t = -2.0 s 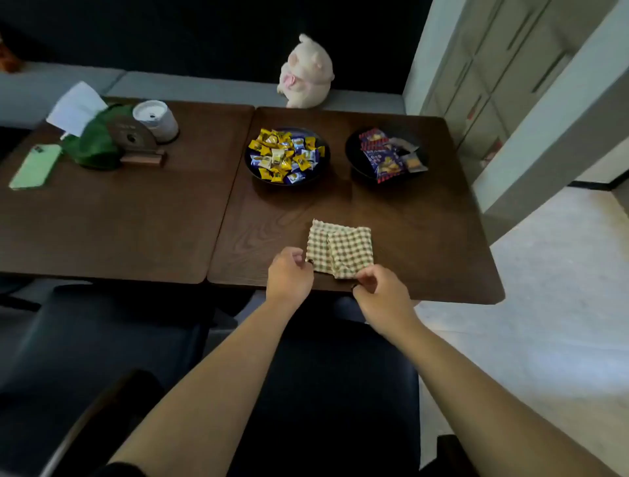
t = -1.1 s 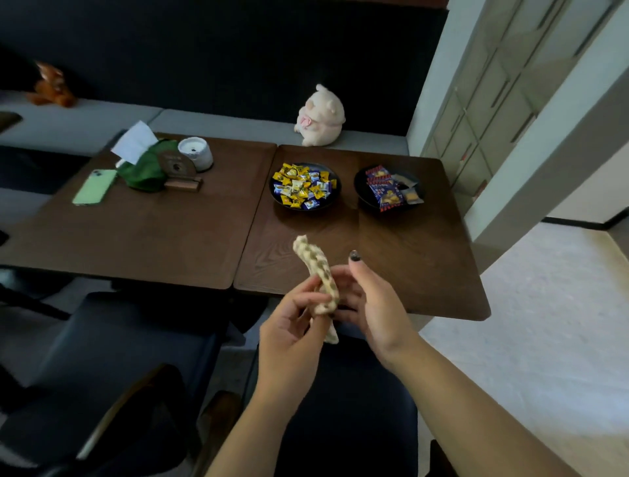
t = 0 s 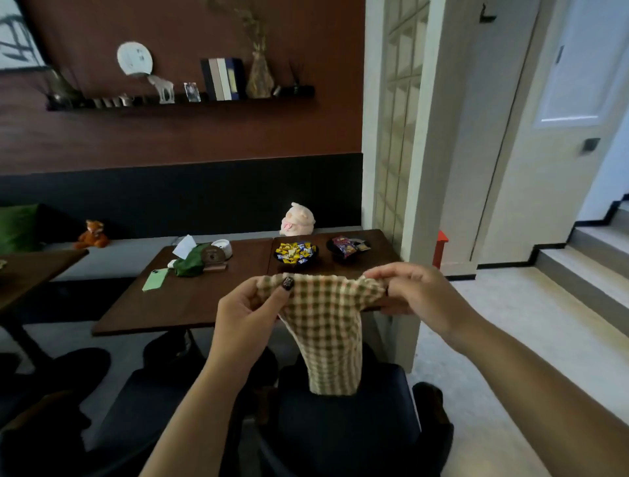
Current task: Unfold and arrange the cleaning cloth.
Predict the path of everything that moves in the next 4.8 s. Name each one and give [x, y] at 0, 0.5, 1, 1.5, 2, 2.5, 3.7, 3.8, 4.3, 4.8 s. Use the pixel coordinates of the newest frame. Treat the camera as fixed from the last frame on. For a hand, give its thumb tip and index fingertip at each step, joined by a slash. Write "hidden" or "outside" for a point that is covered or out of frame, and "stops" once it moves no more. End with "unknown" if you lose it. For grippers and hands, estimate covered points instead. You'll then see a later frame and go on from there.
beige and green checkered cloth: [324, 323] [283, 392] [267, 400] [306, 406] [278, 448] [284, 463] [347, 406] [348, 421] [370, 421] [413, 460]
left hand: [287, 284]/[293, 282] [175, 300]/[173, 312] [246, 300]/[270, 286] [283, 335]/[285, 300] [267, 363]/[250, 376] [278, 377]/[302, 359] [311, 375]/[326, 363] [309, 372]/[329, 372] [324, 390]/[335, 361] [389, 471]/[386, 457]
right hand: [383, 287]/[361, 282] [294, 341]/[290, 311] [259, 346]/[274, 323] [332, 332]/[333, 295] [338, 372]/[334, 343] [343, 376]/[318, 350] [423, 415]/[387, 352] [419, 436]/[381, 361] [388, 411]/[399, 408] outside/[423, 476]

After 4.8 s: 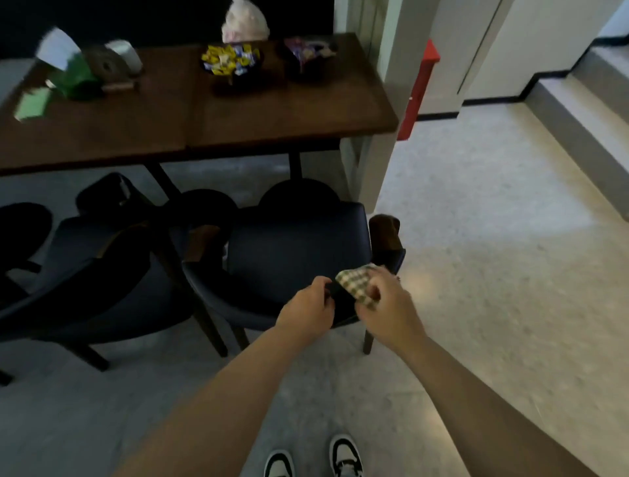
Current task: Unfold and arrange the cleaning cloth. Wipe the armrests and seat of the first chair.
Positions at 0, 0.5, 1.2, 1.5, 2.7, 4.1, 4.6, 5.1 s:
beige and green checkered cloth: [358, 283] [364, 287] [376, 255] [374, 271] [375, 220] [362, 235] [371, 208] [399, 227]
left hand: [330, 294]/[330, 283] [333, 296]/[334, 293] [334, 296]/[335, 291] [334, 295]/[333, 293] [359, 221]/[366, 221] [356, 276]/[351, 290] [374, 254]/[345, 233] [373, 255]/[371, 256]
right hand: [357, 302]/[366, 296] [368, 302]/[355, 289] [378, 260]/[376, 254] [378, 276]/[370, 264] [384, 224]/[376, 216] [366, 229]/[373, 236] [377, 212]/[376, 216] [397, 222]/[388, 237]

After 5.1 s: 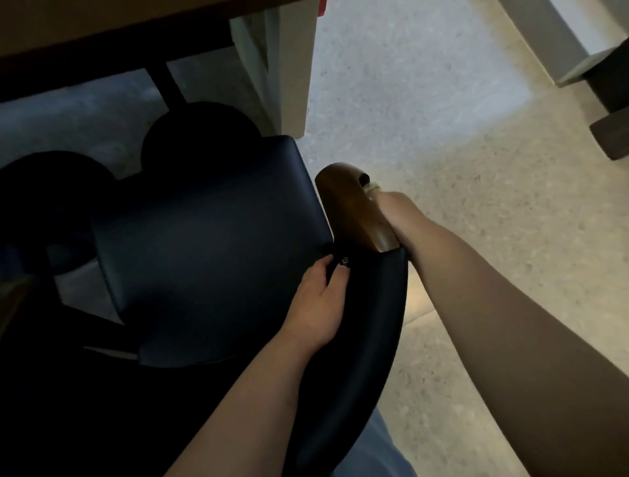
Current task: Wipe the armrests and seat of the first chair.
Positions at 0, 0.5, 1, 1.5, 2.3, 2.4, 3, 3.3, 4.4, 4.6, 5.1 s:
beige and green checkered cloth: [372, 191] [354, 207] [363, 250] [336, 315] [166, 460] outside outside outside outside [73, 353] [18, 407]
left hand: [343, 256]/[335, 247] [339, 263]/[335, 256] [279, 430]/[268, 383] [230, 428]/[229, 430] [115, 446]/[136, 415] [115, 438]/[135, 413] [75, 398]/[92, 395] outside outside outside outside
right hand: [368, 183]/[358, 211] [362, 212]/[348, 179] [367, 266]/[343, 238] [347, 323]/[335, 295] [174, 471]/[193, 443] outside outside outside/[99, 473] outside/[58, 470] [74, 357]/[75, 360] [41, 418]/[24, 450]

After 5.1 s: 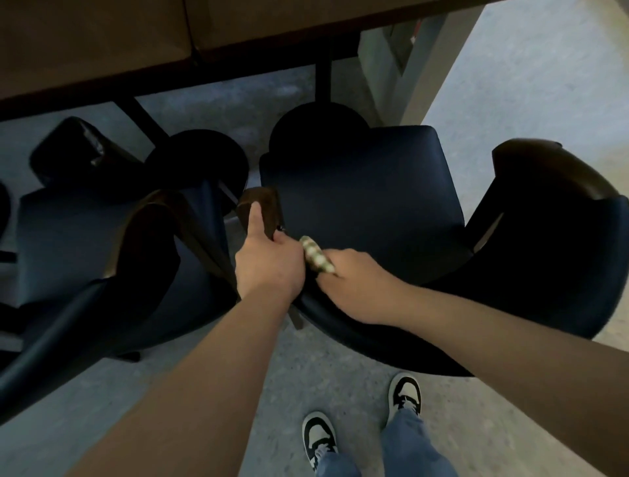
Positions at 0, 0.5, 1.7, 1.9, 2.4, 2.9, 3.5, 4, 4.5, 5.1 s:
beige and green checkered cloth: [316, 256] [321, 258] [321, 258] [323, 263] [349, 282] [403, 293] [390, 284] [329, 264] [484, 220] [380, 304]
left hand: [279, 230]/[253, 200] [278, 229]/[252, 199] [274, 227]/[251, 198] [275, 228]/[251, 199] [298, 251]/[253, 220] [295, 251]/[256, 218] [294, 250]/[254, 219] [299, 250]/[257, 217] [305, 249]/[258, 215] [304, 251]/[260, 217]
right hand: [321, 271]/[325, 282] [327, 274]/[333, 284] [329, 263]/[325, 264] [338, 271]/[317, 278] [361, 289]/[342, 284] [417, 292]/[415, 295] [410, 284]/[411, 285] [345, 274]/[326, 269] [486, 218]/[488, 212] [388, 304]/[378, 316]

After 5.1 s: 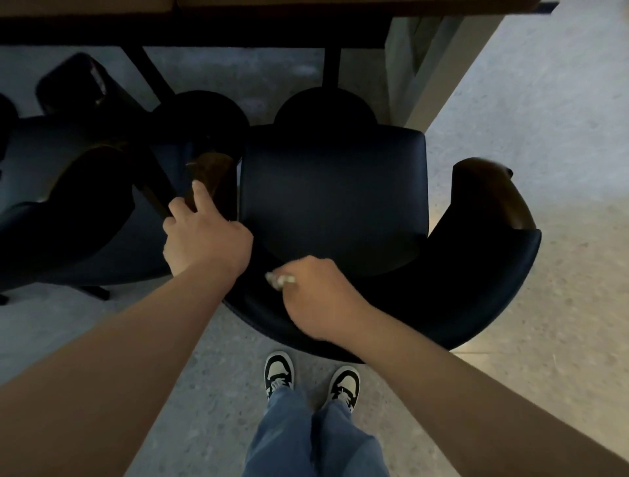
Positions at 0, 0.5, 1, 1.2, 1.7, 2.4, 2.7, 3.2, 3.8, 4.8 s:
beige and green checkered cloth: [280, 280] [261, 246] [305, 273] [328, 293] [392, 278] [282, 236] [318, 271] [280, 243] [233, 163] [174, 152]
left hand: [227, 218]/[191, 177] [227, 219]/[191, 178] [229, 220]/[191, 178] [229, 219]/[191, 178] [233, 220]/[194, 179] [231, 218]/[192, 177] [230, 222]/[192, 178] [210, 202]/[170, 170] [196, 215]/[189, 186] [184, 218]/[170, 198]
right hand: [285, 281]/[277, 291] [268, 256]/[269, 270] [323, 280]/[321, 289] [355, 297]/[349, 313] [392, 274]/[401, 277] [286, 249]/[285, 250] [331, 274]/[331, 273] [282, 244]/[273, 255] [222, 165]/[210, 180] [183, 155]/[191, 162]

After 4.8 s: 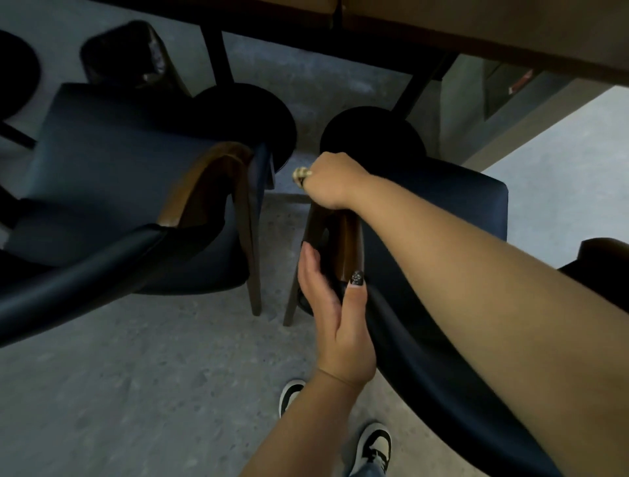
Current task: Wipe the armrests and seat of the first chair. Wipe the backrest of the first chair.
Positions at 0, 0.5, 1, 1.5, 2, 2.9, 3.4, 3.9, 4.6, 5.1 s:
beige and green checkered cloth: [302, 176] [370, 227] outside [628, 252] outside outside [592, 261] outside [565, 352] hidden
left hand: [358, 280]/[310, 239] [365, 279]/[306, 237] [400, 288]/[409, 254] outside/[604, 274] [595, 306]/[591, 305] [591, 313]/[586, 314] [549, 327]/[553, 344] [561, 368]/[543, 338] [526, 332]/[526, 304] [524, 334]/[511, 337]
right hand: [308, 179]/[321, 191] [359, 225]/[345, 243] outside outside outside outside [573, 302]/[553, 284] outside [585, 355]/[550, 362] [499, 350]/[482, 338]

